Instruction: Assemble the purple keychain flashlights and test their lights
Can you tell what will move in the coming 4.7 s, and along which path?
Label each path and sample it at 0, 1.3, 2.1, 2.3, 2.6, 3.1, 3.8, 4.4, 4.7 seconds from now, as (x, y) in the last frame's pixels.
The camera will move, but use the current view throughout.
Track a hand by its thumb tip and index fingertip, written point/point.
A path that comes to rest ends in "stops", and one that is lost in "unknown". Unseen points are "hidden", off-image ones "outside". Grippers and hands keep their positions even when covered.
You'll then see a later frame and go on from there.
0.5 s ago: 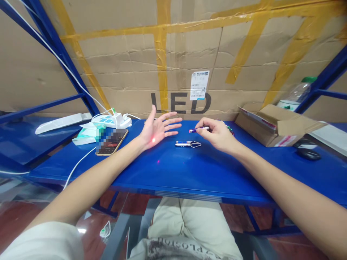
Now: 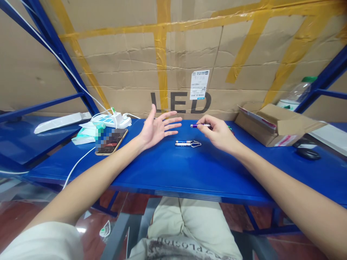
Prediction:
purple keychain flashlight: (200, 126) (188, 154) stops
silver keychain flashlight: (184, 144) (184, 144) (187, 142) (191, 130) (193, 132) (194, 130) (196, 126) (194, 130) (193, 132)
left hand: (157, 102)/(179, 112) (175, 119)/(178, 122) (174, 118)/(177, 121) (171, 113)/(176, 119) (162, 106)/(175, 116) (159, 104)/(176, 116) (158, 105)/(176, 116) (159, 105)/(177, 117) (172, 112)/(178, 119)
right hand: (197, 124)/(199, 129) (187, 145)/(186, 145) (188, 142)/(189, 144) (192, 131)/(190, 133) (190, 133)/(188, 135) (191, 131)/(188, 134) (193, 127)/(189, 129) (191, 131)/(187, 133) (190, 133)/(186, 135)

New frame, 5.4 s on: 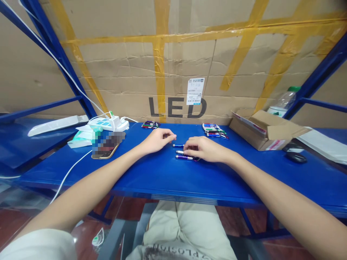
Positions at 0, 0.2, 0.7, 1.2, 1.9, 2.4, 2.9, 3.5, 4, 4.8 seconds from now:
blue keychain flashlight: (181, 146) (181, 146) (185, 150) (188, 139) (190, 135) (190, 136) (190, 136) (189, 138) (187, 144) (184, 149)
left hand: (178, 135)/(175, 141) (176, 133)/(175, 138) (175, 128)/(173, 133) (173, 125)/(174, 130) (153, 109)/(171, 122) (150, 108)/(172, 122) (151, 109)/(172, 122) (162, 112)/(173, 123) (183, 146)/(182, 146) (181, 147)/(181, 147)
right hand: (183, 152)/(185, 154) (184, 146)/(181, 147) (186, 149)/(186, 150) (188, 141)/(186, 141) (188, 136)/(184, 138) (188, 137)/(183, 139) (188, 137)/(183, 139) (186, 139)/(182, 140) (185, 146)/(181, 146) (187, 148)/(185, 149)

